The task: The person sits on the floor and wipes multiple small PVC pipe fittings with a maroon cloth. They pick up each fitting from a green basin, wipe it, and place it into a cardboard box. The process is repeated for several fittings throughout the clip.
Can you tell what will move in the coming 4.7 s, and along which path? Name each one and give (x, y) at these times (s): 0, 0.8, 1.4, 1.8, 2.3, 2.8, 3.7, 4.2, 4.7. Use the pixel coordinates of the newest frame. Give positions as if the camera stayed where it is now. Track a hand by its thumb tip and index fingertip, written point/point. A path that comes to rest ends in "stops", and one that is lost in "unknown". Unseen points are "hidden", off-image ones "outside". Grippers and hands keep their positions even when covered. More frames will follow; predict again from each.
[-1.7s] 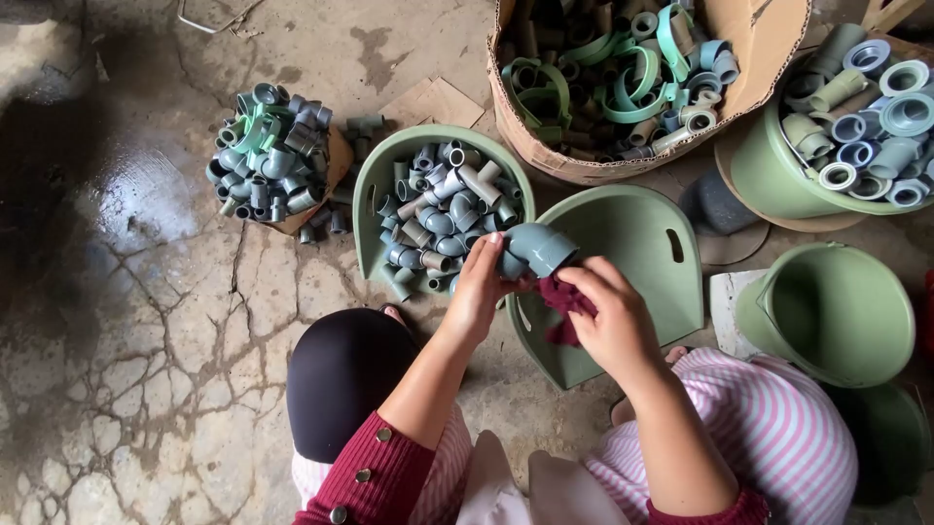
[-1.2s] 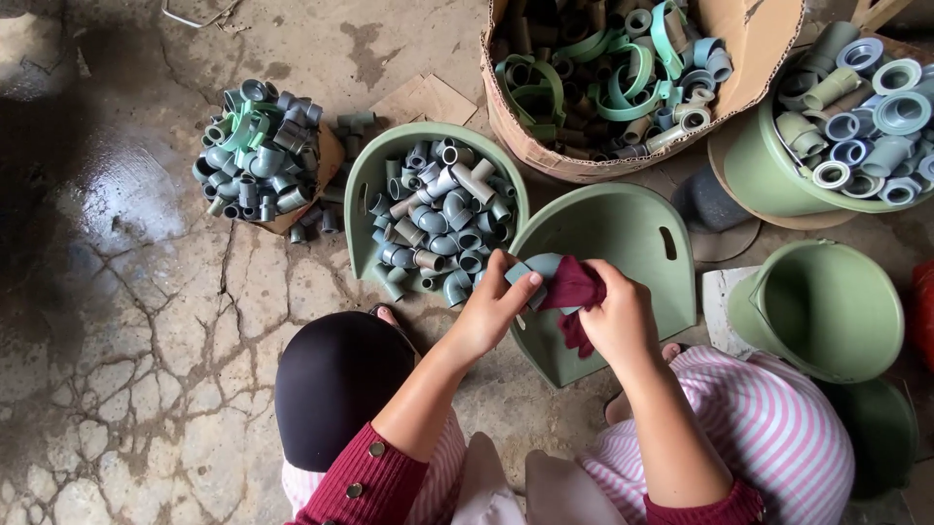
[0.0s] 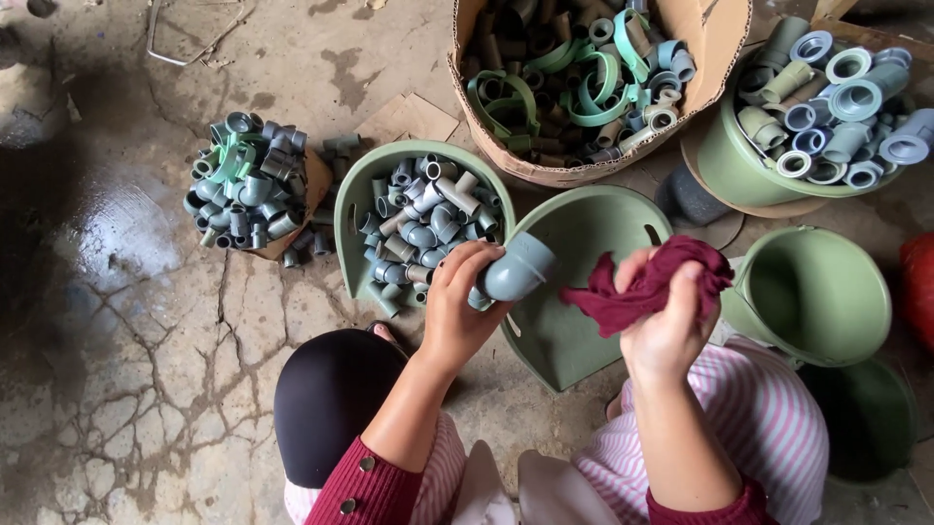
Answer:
maroon cloth: (649, 284) (569, 266) (567, 271) (569, 267) (551, 322) (653, 271) (580, 348) (540, 309) (559, 293)
blue-gray PVC elbow: (517, 268) (537, 307) (510, 287) (535, 312) (518, 354) (583, 289) (533, 321) (515, 299) (536, 323)
left hand: (511, 289)/(499, 252) (558, 326)/(538, 287) (485, 251)/(528, 270) (549, 311)/(532, 248) (496, 272)/(536, 257) (553, 331)/(551, 271) (515, 295)/(534, 329) (520, 274)/(526, 274) (520, 273)/(540, 275)
right hand: (686, 262)/(662, 265) (545, 276)/(569, 248) (552, 281)/(561, 272) (562, 272)/(573, 253) (545, 356)/(546, 360) (639, 267)/(622, 288) (636, 318)/(598, 339) (509, 340)/(543, 293) (552, 287)/(557, 268)

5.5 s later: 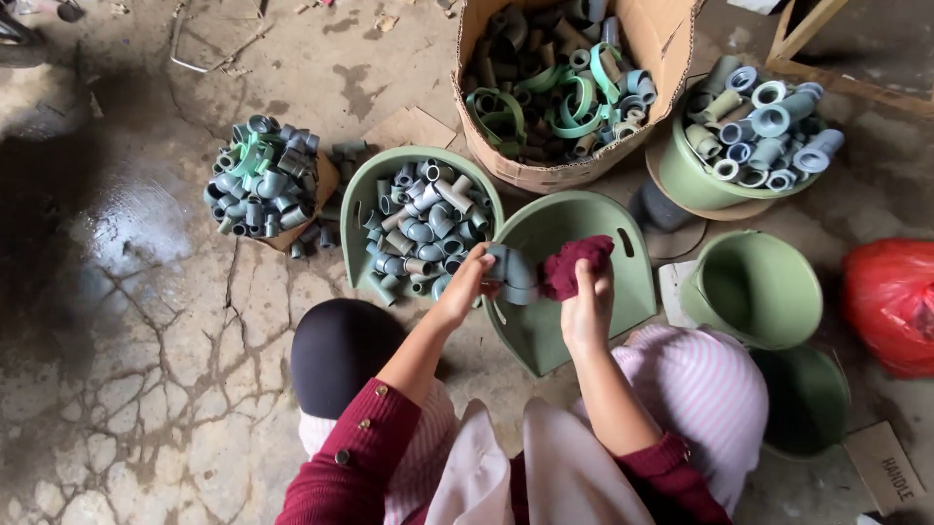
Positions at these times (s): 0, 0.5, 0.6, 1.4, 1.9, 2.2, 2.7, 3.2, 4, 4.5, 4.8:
maroon cloth: (575, 265) (521, 362) (534, 352) (527, 318) (500, 325) (547, 315) (497, 330) (542, 310) (518, 322) (503, 318) (497, 319)
blue-gray PVC elbow: (512, 273) (486, 347) (487, 358) (500, 330) (489, 302) (519, 340) (477, 306) (521, 335) (500, 308) (475, 309) (472, 304)
left hand: (492, 257)/(504, 248) (481, 337)/(490, 323) (465, 334)/(481, 322) (484, 304)/(494, 306) (491, 301)/(493, 309) (514, 308)/(531, 330) (461, 302)/(469, 305) (517, 310)/(531, 306) (492, 306)/(502, 292) (470, 307)/(485, 305) (470, 310)/(493, 319)
right hand: (584, 261)/(593, 247) (500, 377)/(538, 343) (523, 361)/(551, 341) (518, 311)/(540, 313) (490, 338)/(500, 329) (541, 314)/(554, 311) (487, 350)/(496, 342) (551, 303)/(543, 299) (526, 305)/(525, 299) (482, 331)/(502, 308) (479, 334)/(500, 310)

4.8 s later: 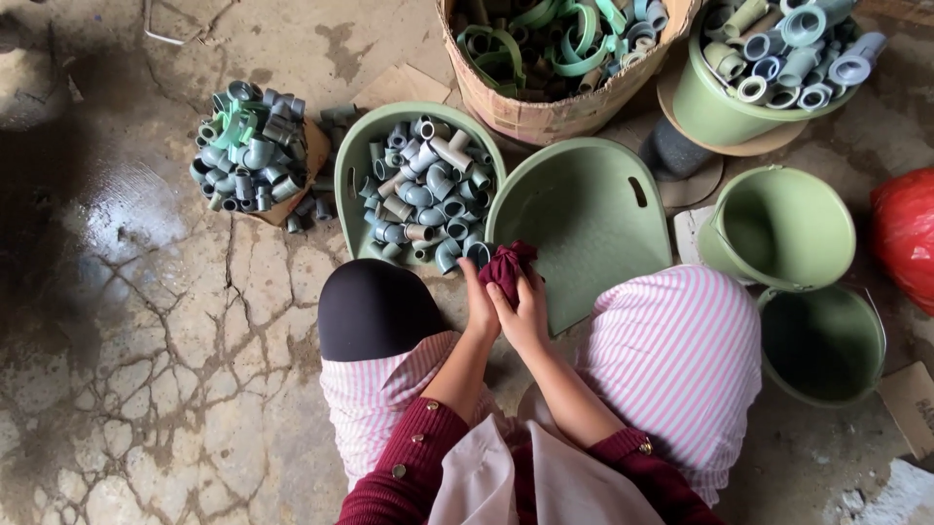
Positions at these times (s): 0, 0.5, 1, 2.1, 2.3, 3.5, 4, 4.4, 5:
maroon cloth: (506, 268) (538, 284) (518, 219) (508, 219) (506, 215) (555, 202) (582, 184) (568, 187) (547, 198)
blue-gray PVC elbow: (479, 257) (516, 256) (493, 201) (360, 174) (364, 175) (376, 176) stops
gray-green PVC coupling: hidden hidden hidden hidden hidden hidden hidden outside (483, 186)
left hand: (477, 264)/(502, 273) (508, 244)/(503, 248) (494, 209)/(506, 203) (348, 180)/(369, 195) (353, 170)/(360, 183) (619, 25)/(628, 33) (623, 37)/(615, 18) (596, 16)/outside (506, 186)/(492, 191)
right hand: (488, 286)/(509, 259) (540, 247)/(546, 236) (498, 227)/(527, 194) (525, 193)/(522, 192) (520, 193)/(517, 196) (571, 183)/(564, 191) (582, 174)/(569, 185) (583, 173)/(568, 171) (565, 201)/(570, 180)

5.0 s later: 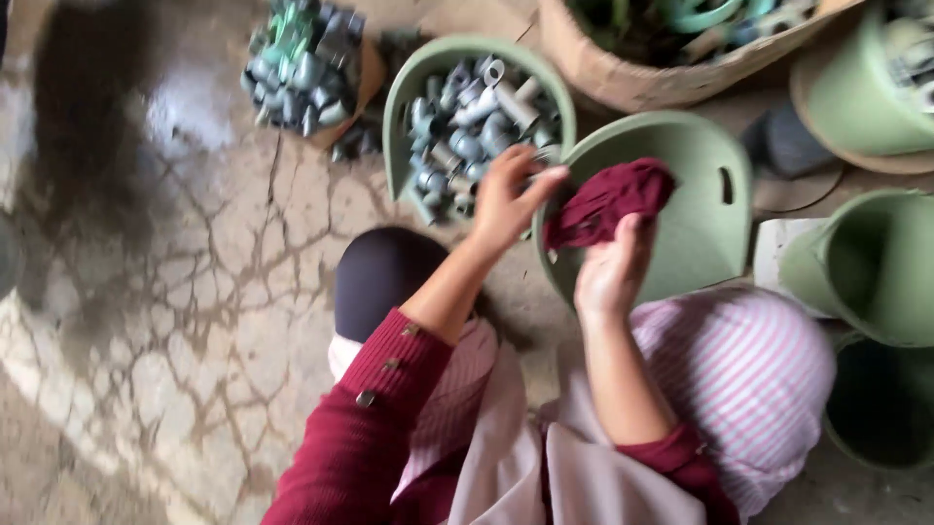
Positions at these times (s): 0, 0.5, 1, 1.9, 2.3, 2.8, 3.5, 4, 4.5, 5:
maroon cloth: (610, 201) (595, 191) (592, 183) (619, 176) (633, 167) (618, 171) (614, 188) (609, 199) (610, 192) (617, 189)
gray-green PVC coupling: (537, 169) (555, 176) (574, 184) (594, 198) (612, 188) (573, 177) (577, 169) (585, 172) (575, 161) (584, 170)
left hand: (564, 174)/(547, 175) (570, 160)/(590, 167) (573, 136)/(570, 165) (616, 155)/(600, 176) (606, 171)/(603, 176) (545, 143)/(577, 159) (558, 142)/(578, 148) (564, 154)/(587, 181) (584, 149)/(581, 166) (567, 145)/(585, 147)
right hand: (631, 211)/(643, 185) (578, 198)/(620, 166) (609, 157)/(607, 151) (645, 174)/(609, 157) (637, 154)/(626, 152) (607, 174)/(640, 167) (600, 192)/(616, 186) (606, 183)/(612, 194) (604, 173)/(603, 179) (612, 178)/(607, 179)

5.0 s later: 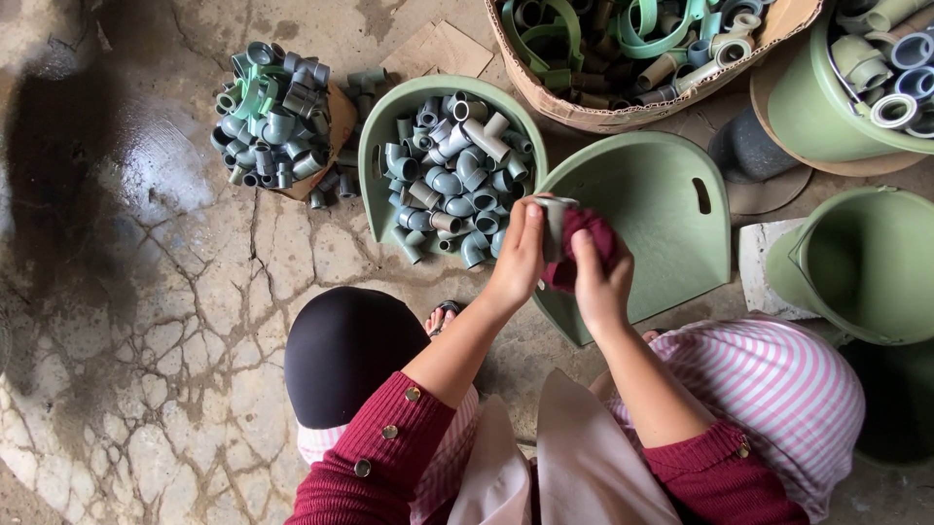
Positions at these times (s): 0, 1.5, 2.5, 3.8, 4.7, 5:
maroon cloth: (585, 244) (606, 235) (587, 268) (560, 291) (627, 222) (572, 244)
gray-green PVC coupling: (552, 225) (544, 220) (558, 229) (535, 213) (587, 249) (549, 272)
left hand: (531, 204)/(550, 201) (527, 189)/(544, 205) (575, 246)/(567, 197) (537, 226)/(508, 154) (577, 220)/(598, 245) (552, 219)/(569, 249)
right hand: (579, 235)/(575, 234) (605, 229)/(621, 213) (606, 223)/(593, 231) (572, 247)/(568, 268) (639, 218)/(632, 202) (551, 276)/(570, 223)

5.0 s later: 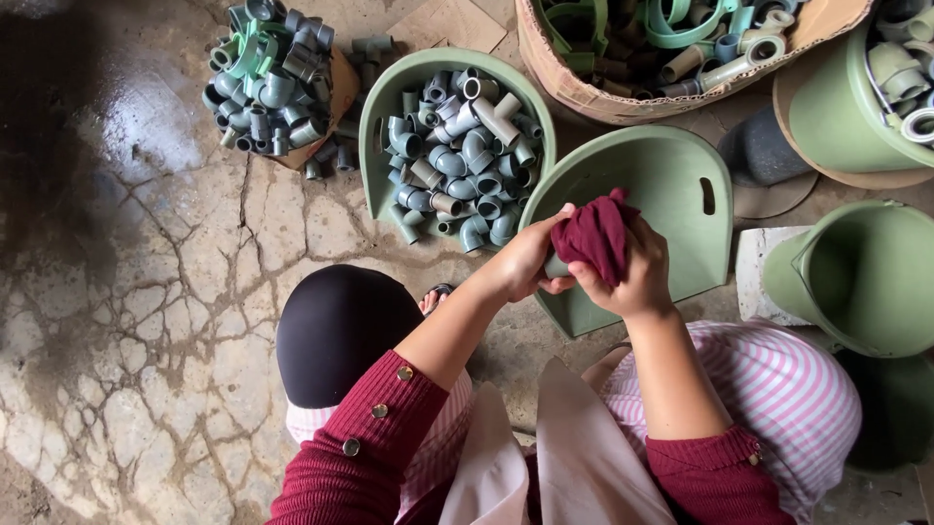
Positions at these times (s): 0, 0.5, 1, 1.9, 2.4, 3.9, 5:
maroon cloth: (595, 236) (594, 240) (579, 228) (594, 191) (624, 210) (635, 273) (542, 307)
gray-green PVC coupling: (559, 262) (580, 229) (474, 154) (453, 79) stops
left hand: (572, 208)/(587, 241) (569, 197)/(572, 167) (457, 135)/(467, 156) (557, 18)/outside (724, 69)/(707, 61) (414, 396)/(410, 396) (547, 247)/(541, 265)
right hand: (572, 268)/(595, 214) (596, 188)/(595, 206) (576, 210)/(593, 236) (585, 207)/(599, 196) (607, 223)/(613, 228) (605, 270)/(636, 266) (558, 264)/(562, 253)

